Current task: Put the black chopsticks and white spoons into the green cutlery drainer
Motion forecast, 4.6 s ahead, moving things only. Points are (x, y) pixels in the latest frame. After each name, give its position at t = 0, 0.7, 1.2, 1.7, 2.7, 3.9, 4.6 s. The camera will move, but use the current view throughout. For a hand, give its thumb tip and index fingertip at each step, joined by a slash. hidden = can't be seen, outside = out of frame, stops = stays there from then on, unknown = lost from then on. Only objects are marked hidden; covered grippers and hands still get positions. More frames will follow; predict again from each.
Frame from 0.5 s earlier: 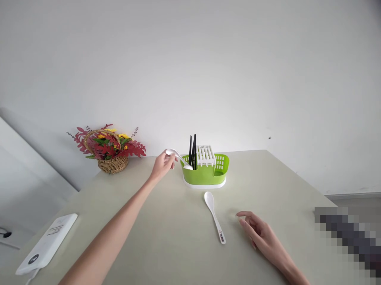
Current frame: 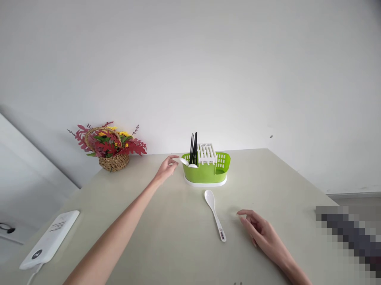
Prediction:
green cutlery drainer: (206, 169) (206, 169) (206, 169) (206, 169) (206, 169) (238, 163) (239, 164)
white spoon: (215, 215) (222, 218) (171, 137) (179, 154) (219, 154) stops
left hand: (179, 163)/(179, 159) (218, 195)/(213, 201) (164, 136)/(157, 136) (177, 154)/(175, 154) (164, 181)/(164, 178) (165, 194)/(168, 193) (159, 196)/(163, 194)
right hand: (242, 219)/(238, 218) (243, 218)/(239, 217) (242, 219)/(239, 221) (241, 219)/(239, 221) (232, 205)/(232, 193) (246, 173)/(254, 164) (247, 190)/(253, 182)

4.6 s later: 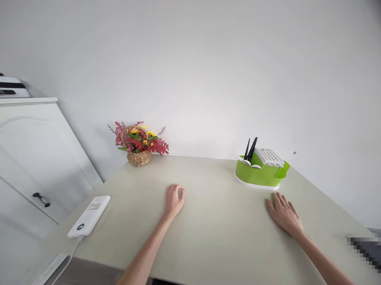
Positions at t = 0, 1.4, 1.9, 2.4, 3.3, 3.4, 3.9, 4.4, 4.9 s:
left hand: (181, 191)/(184, 190) (175, 228)/(173, 210) (176, 232)/(174, 214) stops
right hand: (267, 200)/(273, 194) (267, 230)/(266, 214) (270, 241)/(269, 222) (271, 243)/(269, 224) (276, 248)/(267, 227) (278, 250)/(267, 229) (273, 246)/(269, 225) (271, 240)/(274, 223) (273, 192)/(283, 180)

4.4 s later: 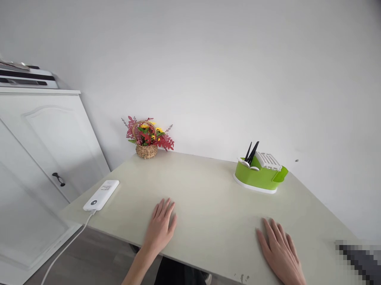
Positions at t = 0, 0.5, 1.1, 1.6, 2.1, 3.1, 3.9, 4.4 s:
green cutlery drainer: (260, 175) (260, 175) (257, 183) (225, 188) (215, 191) stops
bunch of black chopsticks: (251, 154) (251, 154) (251, 154) (251, 154) (251, 154) (202, 165) (182, 153) (172, 161)
left hand: (175, 217)/(176, 203) (175, 217)/(176, 203) (176, 219)/(176, 205) (176, 219)/(176, 205) (175, 219)/(176, 206) (214, 156)/(210, 160) (162, 136)/(165, 136) unknown
right hand: (261, 236)/(266, 222) (269, 194)/(280, 184) (260, 200)/(264, 185) (232, 212)/(234, 193) (245, 235)/(247, 213) (256, 237)/(250, 229) (257, 239)/(251, 230) (257, 239)/(251, 232)

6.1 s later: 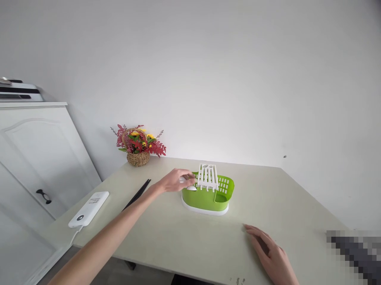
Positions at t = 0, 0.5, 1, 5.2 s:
green cutlery drainer: (207, 193) (207, 193) (207, 193) (178, 170)
white spoon: (192, 188) (194, 185) (192, 181) (160, 201)
left hand: (195, 181)/(195, 181) (199, 190)/(195, 184) (197, 184)/(193, 181) (178, 161)/(180, 155)

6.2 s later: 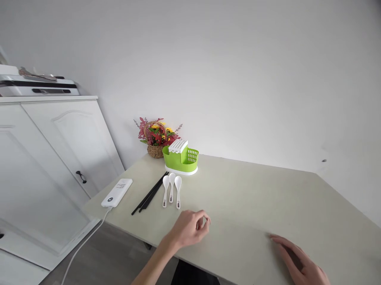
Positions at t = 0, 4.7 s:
left hand: (209, 225)/(210, 229) (154, 196)/(153, 188)

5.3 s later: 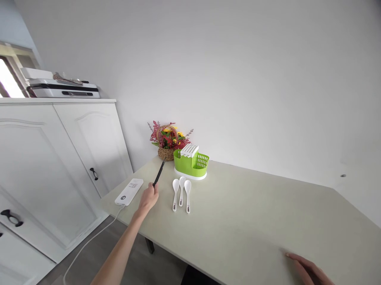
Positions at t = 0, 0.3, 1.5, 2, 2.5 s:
bunch of black chopsticks: (156, 180) (191, 188) (237, 202) (229, 207) (225, 211)
left hand: (158, 186)/(158, 190) (196, 185)/(195, 198) (243, 217)/(239, 225) (230, 228)/(224, 205) (235, 233)/(227, 210)

